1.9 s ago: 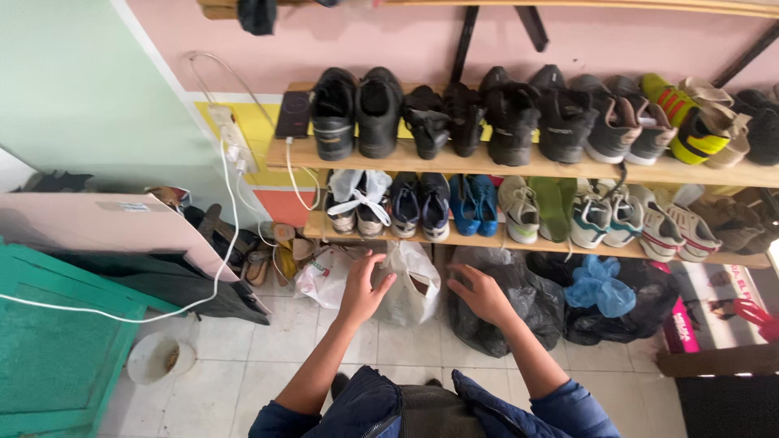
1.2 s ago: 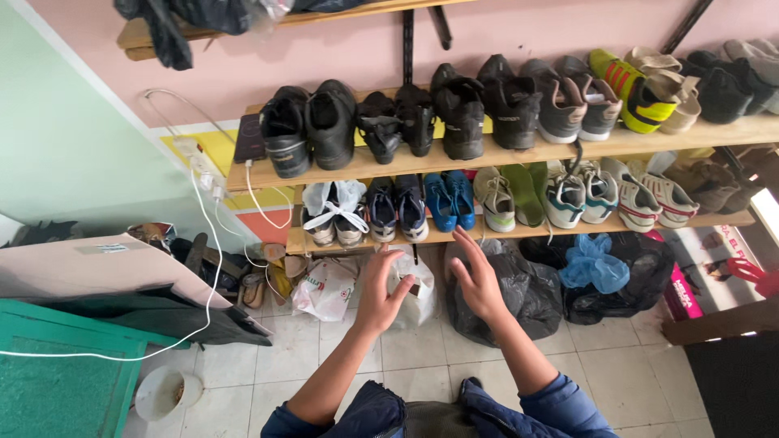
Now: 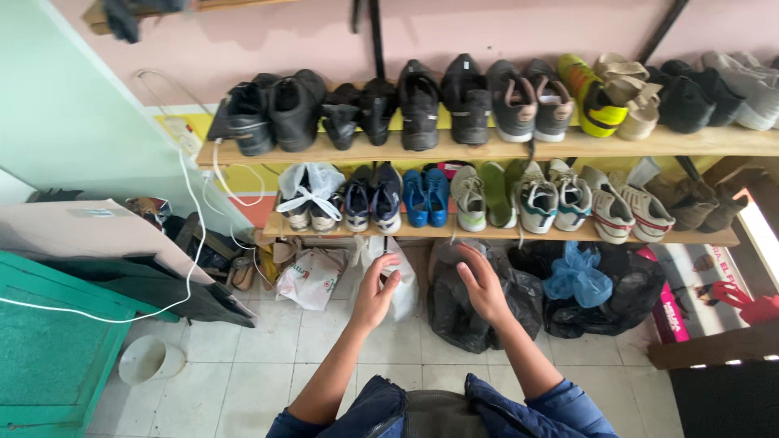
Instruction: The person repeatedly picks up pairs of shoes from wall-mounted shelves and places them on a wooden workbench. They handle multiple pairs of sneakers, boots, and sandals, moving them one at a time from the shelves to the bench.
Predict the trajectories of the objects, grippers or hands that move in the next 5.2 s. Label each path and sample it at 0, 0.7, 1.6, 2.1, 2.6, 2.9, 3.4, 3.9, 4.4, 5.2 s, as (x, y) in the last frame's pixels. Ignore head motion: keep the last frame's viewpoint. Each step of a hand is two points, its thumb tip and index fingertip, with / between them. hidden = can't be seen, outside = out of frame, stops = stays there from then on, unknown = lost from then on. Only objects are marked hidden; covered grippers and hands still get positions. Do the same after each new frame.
left hand: (398, 271)/(396, 255) (366, 274)/(367, 260) (371, 288)/(371, 252) (348, 325)/(342, 356) (299, 338)/(290, 369) (282, 340)/(268, 369) (278, 290)/(274, 314) (253, 206)/(246, 193) (243, 155)/(207, 127) (255, 149)/(225, 123)
right hand: (459, 264)/(457, 246) (433, 284)/(427, 268) (420, 288)/(418, 253) (428, 320)/(419, 341) (354, 339)/(352, 356) (333, 331)/(334, 350) (312, 293)/(309, 291) (287, 202)/(290, 182) (251, 142)/(273, 120) (269, 142)/(282, 122)

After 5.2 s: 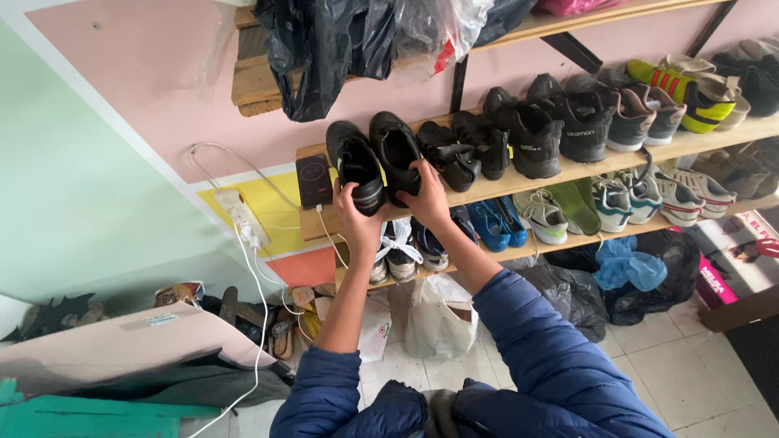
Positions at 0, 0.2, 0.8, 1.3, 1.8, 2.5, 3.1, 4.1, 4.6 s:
black leather shoe: (355, 165) (351, 168) (367, 201) (492, 238) (643, 300) (741, 305) (776, 271) outside outside
black leather shoe: (397, 155) (395, 155) (427, 173) (565, 230) (721, 343) outside outside outside outside
left hand: (388, 205)/(356, 182) (385, 210)/(351, 191) (415, 260)/(375, 257) (516, 320)/(485, 311) (631, 367)/(611, 343) (710, 342)/(701, 310) (745, 298)/(738, 268) outside outside
right hand: (397, 194)/(410, 168) (398, 197)/(413, 175) (440, 234)/(463, 215) (576, 304)/(607, 299) (711, 402)/(750, 406) (775, 402)/outside (778, 353)/outside outside outside

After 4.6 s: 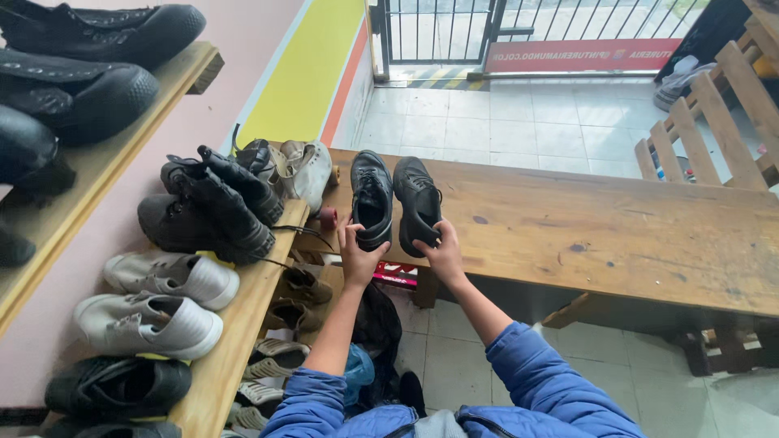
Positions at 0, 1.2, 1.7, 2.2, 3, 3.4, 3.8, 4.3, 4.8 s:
black leather shoe: (417, 203) (404, 196) stops
black lace-up boot: (201, 219) (201, 219) (201, 219) (201, 219) (204, 217) (203, 218) (201, 218) (219, 220) (243, 229)
black lace-up boot: (237, 186) (237, 186) (237, 186) (237, 186) (237, 184) (232, 182) (224, 181) (238, 176) (271, 181)
left hand: (388, 244)/(361, 231) (364, 242)/(349, 221) (373, 282)/(365, 278) (361, 300)/(352, 301) (285, 234)/(231, 236) (273, 226)/(205, 230) (265, 224)/(196, 231) (275, 226)/(221, 233) (313, 245)/(258, 250)
right hand: (414, 242)/(435, 229) (416, 242)/(421, 220) (439, 255)/(433, 241) (415, 273)/(404, 260) (279, 217)/(281, 192) (264, 210)/(263, 177) (245, 203)/(244, 169) (258, 206)/(259, 180) (301, 224)/(316, 198)

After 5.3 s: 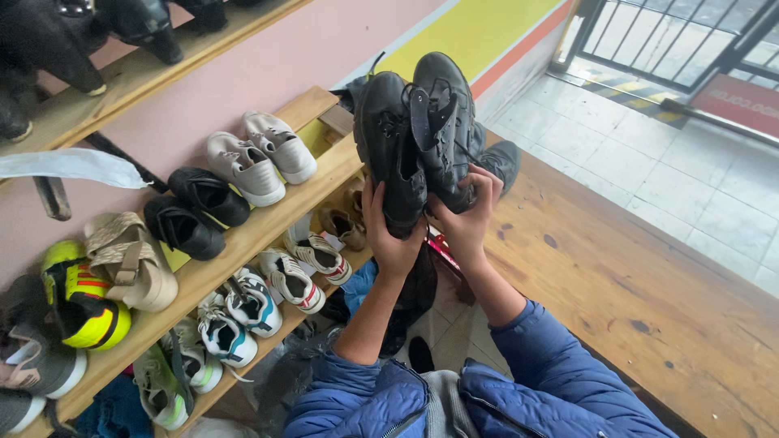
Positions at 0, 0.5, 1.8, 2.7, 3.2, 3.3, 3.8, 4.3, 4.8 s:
black lace-up boot: (391, 148) (519, 184) (531, 206) (521, 220) stops
black lace-up boot: (448, 128) (577, 188) (571, 231) (564, 239) stops
left hand: (417, 213)/(378, 181) (517, 252)/(500, 206) (510, 246)/(509, 208) (441, 287)/(433, 271) (390, 299)/(385, 291) (375, 294)/(368, 286) (304, 238)/(281, 223) (284, 200)/(251, 155) (283, 198)/(266, 162)
right hand: (427, 196)/(464, 188) (535, 238)/(570, 245) (527, 250)/(563, 254) (511, 303)/(520, 292) (459, 298)/(458, 292) (444, 290)/(442, 285) (345, 229)/(346, 212) (286, 175)/(288, 132) (290, 176)/(299, 144)

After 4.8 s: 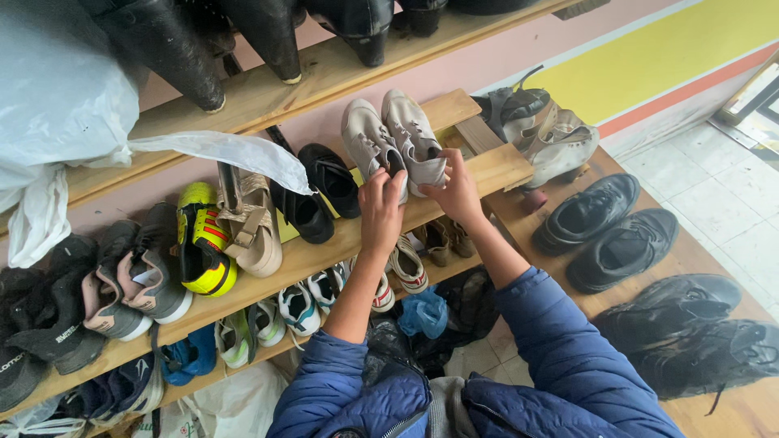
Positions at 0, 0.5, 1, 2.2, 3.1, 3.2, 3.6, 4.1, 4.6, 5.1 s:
light gray sneaker: (372, 146) (440, 156) (613, 220) outside (749, 437) stops
light gray sneaker: (414, 139) (498, 154) (727, 256) outside outside stops
left hand: (402, 208)/(402, 171) (462, 239)/(461, 223) (600, 324)/(607, 309) outside (599, 411)/(599, 407) (572, 397)/(572, 396) (464, 374)/(461, 379) (337, 368)/(340, 369) (309, 308)/(298, 298) (321, 245)/(293, 220)
right hand: (419, 189)/(439, 159) (494, 231)/(531, 210) (688, 345)/(765, 357) outside outside outside (598, 404)/(595, 405) (420, 371)/(421, 366) (348, 300)/(352, 274) (340, 226)/(340, 187)

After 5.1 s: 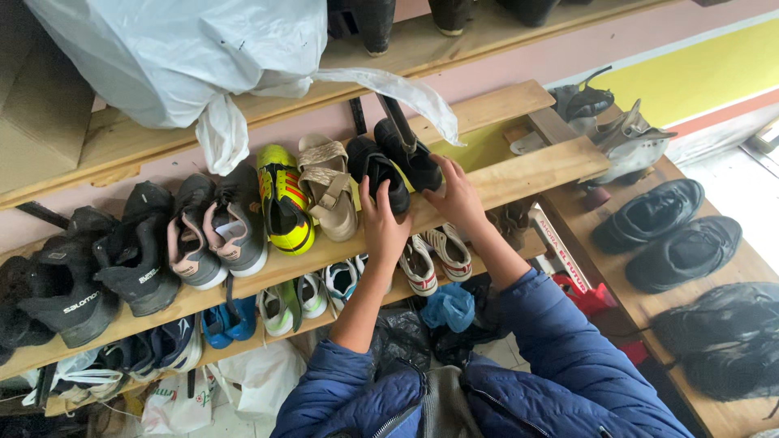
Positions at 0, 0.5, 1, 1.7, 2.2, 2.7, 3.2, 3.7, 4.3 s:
small black sneaker: (377, 174) (382, 167) (419, 244) (533, 349) outside outside outside outside outside
small black sneaker: (409, 153) (417, 150) (462, 227) (582, 364) outside outside outside outside outside
left hand: (407, 209)/(387, 179) (411, 219)/(393, 208) (439, 309)/(419, 307) (520, 428)/(510, 416) outside outside outside outside outside
right hand: (424, 193)/(430, 154) (426, 199)/(446, 177) (459, 294)/(485, 284) (551, 428)/(573, 426) outside outside outside outside outside

